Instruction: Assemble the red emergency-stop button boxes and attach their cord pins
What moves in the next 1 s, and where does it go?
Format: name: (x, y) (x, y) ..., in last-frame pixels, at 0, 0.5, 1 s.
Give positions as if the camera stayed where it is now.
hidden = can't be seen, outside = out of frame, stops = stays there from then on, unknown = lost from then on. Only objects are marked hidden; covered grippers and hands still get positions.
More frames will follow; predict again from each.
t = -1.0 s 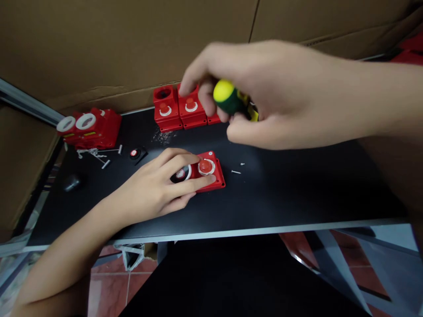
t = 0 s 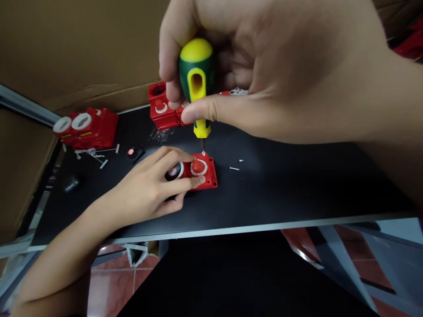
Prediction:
green and yellow screwdriver: (198, 88) (200, 84) (201, 78)

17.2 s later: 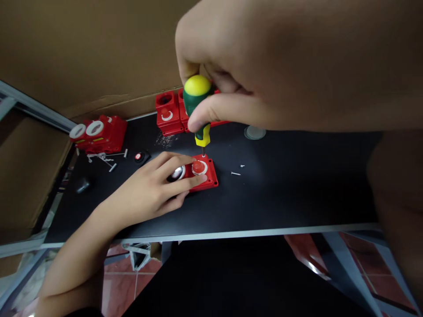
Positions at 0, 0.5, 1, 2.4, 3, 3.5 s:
green and yellow screwdriver: hidden outside (238, 162) (228, 149) (200, 137) (198, 145)
small silver screw: (236, 173) (236, 173) (232, 173) (210, 175) stops

